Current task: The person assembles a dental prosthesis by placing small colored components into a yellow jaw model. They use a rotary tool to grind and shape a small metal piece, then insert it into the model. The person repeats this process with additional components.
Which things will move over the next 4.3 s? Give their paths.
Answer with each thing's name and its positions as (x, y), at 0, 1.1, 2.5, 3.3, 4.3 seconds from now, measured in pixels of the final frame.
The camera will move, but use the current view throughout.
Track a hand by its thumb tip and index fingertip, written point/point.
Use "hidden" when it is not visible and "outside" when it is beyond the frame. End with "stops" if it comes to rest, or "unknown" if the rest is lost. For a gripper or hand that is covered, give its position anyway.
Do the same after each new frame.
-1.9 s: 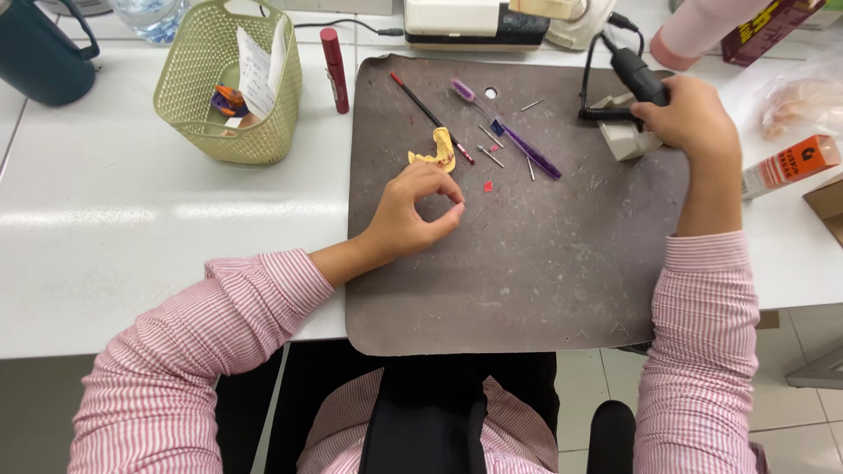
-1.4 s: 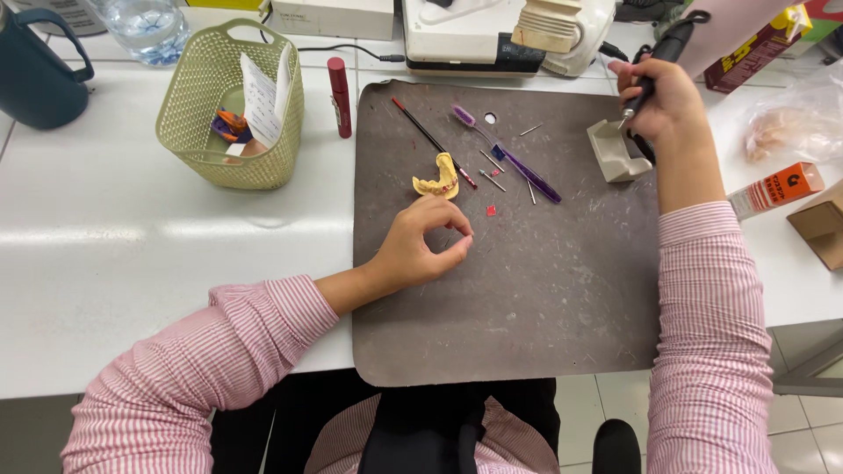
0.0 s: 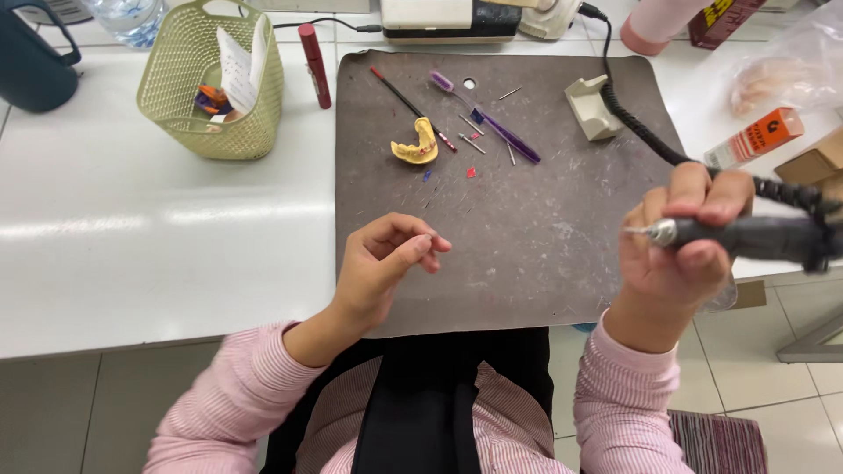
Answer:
black rotary handpiece: (744, 238) (512, 308) (520, 306) (524, 301) (518, 310)
small metal dental crown: (433, 240) (453, 255) stops
left hand: (423, 243)/(431, 236) (448, 258)/(455, 256) stops
right hand: (711, 254)/(709, 224) (454, 266)/(483, 257) (458, 273)/(481, 260) stops

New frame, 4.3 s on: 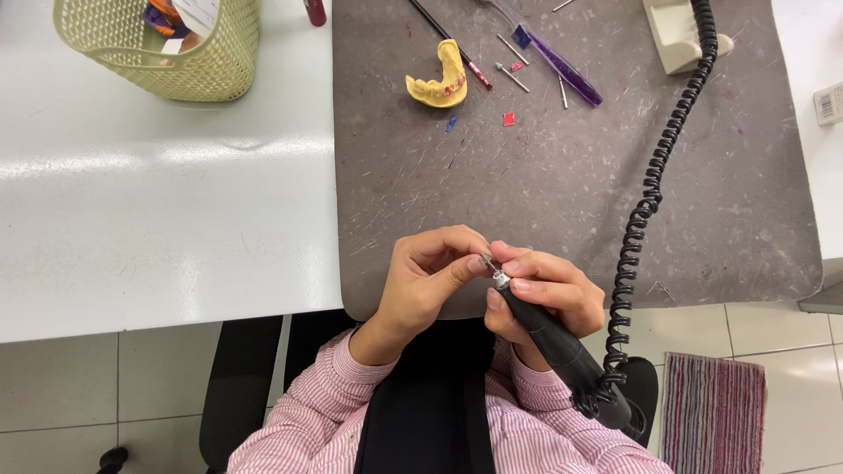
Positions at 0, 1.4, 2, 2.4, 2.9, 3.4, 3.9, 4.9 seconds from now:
left hand: (481, 261)/(491, 258) (483, 264)/(488, 261) (480, 265)/(483, 261) (481, 262)/(483, 255) (482, 260)/(483, 253) (483, 257)/(479, 247) (481, 257)/(480, 246) (487, 258)/(484, 241)
right hand: (485, 283)/(517, 274) (490, 286)/(522, 278) (488, 287)/(525, 279) (485, 287)/(519, 282) (486, 286)/(519, 278) (486, 281)/(518, 274) (487, 280)/(519, 273) (504, 286)/(537, 276)

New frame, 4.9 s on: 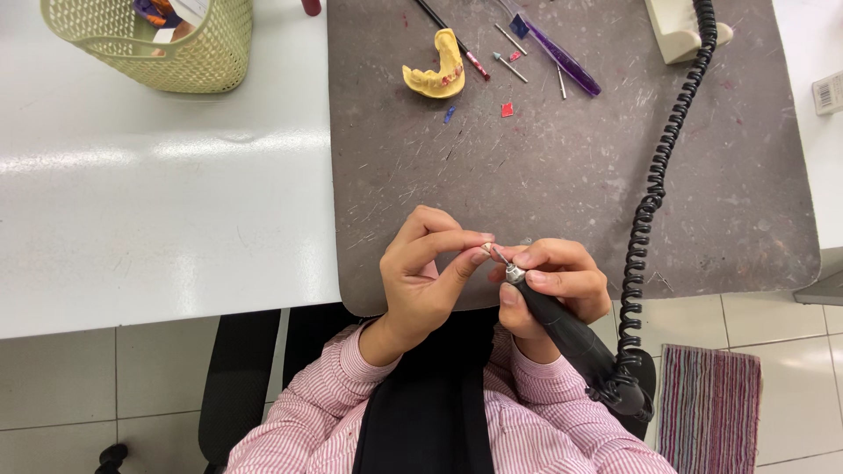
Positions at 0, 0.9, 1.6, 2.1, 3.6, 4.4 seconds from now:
right hand: (504, 283)/(538, 272) (491, 271)/(524, 262) (492, 269)/(522, 261) (493, 271)/(524, 263) (495, 264)/(524, 257) (498, 262)/(525, 253)

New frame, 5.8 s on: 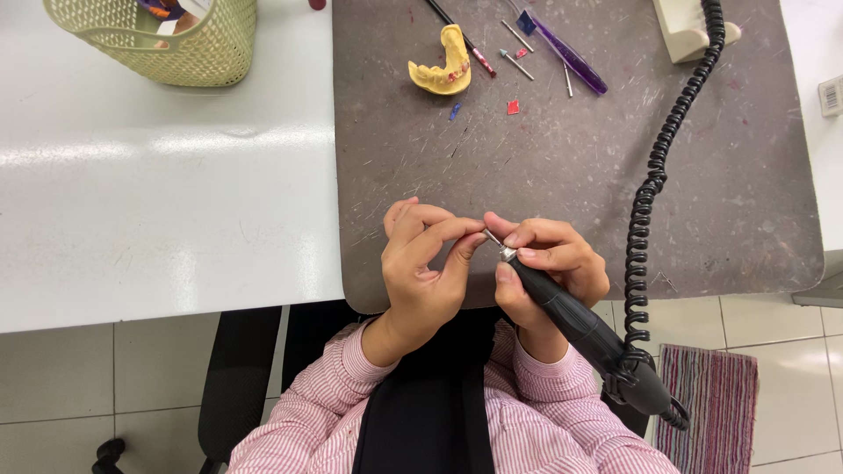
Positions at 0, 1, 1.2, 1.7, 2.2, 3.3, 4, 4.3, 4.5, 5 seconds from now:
black rotary handpiece: (586, 329) (586, 329) (589, 331) (578, 339) (578, 339) (770, 283) outside outside stops
small metal dental crown: (485, 232) (486, 236) (487, 234) (486, 242) (487, 242) (477, 239) (484, 262) (485, 256) (479, 250) (485, 245)
left hand: (482, 234)/(475, 227) (484, 239)/(479, 231) (483, 238)/(478, 231) (484, 246)/(487, 242) (485, 246)/(487, 242) (472, 245)/(477, 241) (475, 270)/(478, 266) (476, 265)/(478, 260) (470, 258)/(472, 254) (477, 254)/(479, 250)
right hand: (499, 261)/(525, 253) (502, 263)/(532, 252) (502, 263)/(530, 252) (502, 267)/(537, 258) (500, 269)/(531, 259) (651, 211)/(624, 230) (789, 12)/(808, 12) outside outside outside

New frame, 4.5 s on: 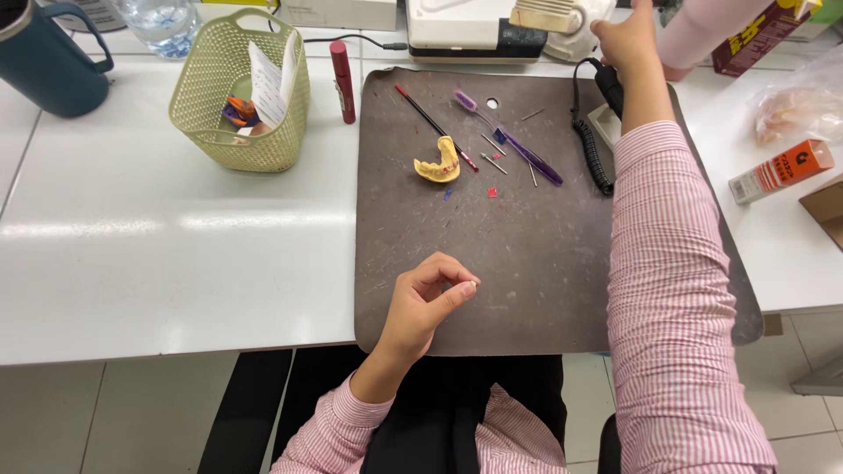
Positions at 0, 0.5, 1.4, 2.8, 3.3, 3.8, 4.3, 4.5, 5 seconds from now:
small metal dental crown: (476, 283) (480, 279) hidden hidden (444, 188) (444, 197) (442, 198) (442, 198) (451, 173)
left hand: (470, 290)/(471, 287) (474, 286)/(476, 283) (426, 199)/(424, 196) (438, 202)/(437, 193) (437, 194)/(437, 178) (434, 196)/(434, 182) (434, 197)/(441, 198) (433, 197)/(439, 197) (438, 184)/(435, 144)
right hand: (594, 24)/(633, 2) (578, 31)/(632, 1) (467, 156)/(457, 139) (463, 171)/(459, 165) (455, 194)/(444, 193) (454, 204)/(448, 199) (454, 202)/(455, 192) (452, 199)/(451, 183) (459, 181)/(460, 167)

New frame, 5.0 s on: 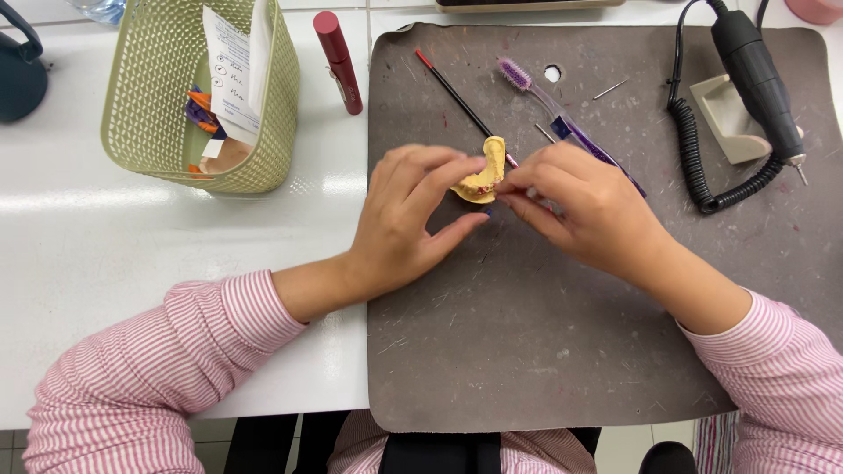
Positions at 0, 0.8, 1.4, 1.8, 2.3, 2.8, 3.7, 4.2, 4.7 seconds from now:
yellow jaw model: (482, 179) (482, 178) (479, 169) (479, 162) (479, 167) (495, 184) (487, 184) stops
purple toothbrush: (569, 126) (569, 126) (569, 126) (569, 126) (569, 126) (569, 126) (593, 121) (593, 115) (593, 131)
left hand: (477, 217)/(473, 166) (477, 205)/(467, 173) (474, 190)/(462, 160) (467, 180)/(455, 157) (463, 185)/(457, 166) (468, 196)/(468, 162) (460, 187)/(467, 175) (462, 186)/(454, 181) (439, 173)/(464, 163)
right hand: (508, 205)/(509, 187) (504, 194)/(500, 175) (494, 193)/(489, 160) (526, 162)/(534, 125) (572, 122)/(565, 110) (570, 125)/(581, 126) (564, 124)/(571, 111) (577, 97)/(576, 93) (554, 123)/(560, 111)

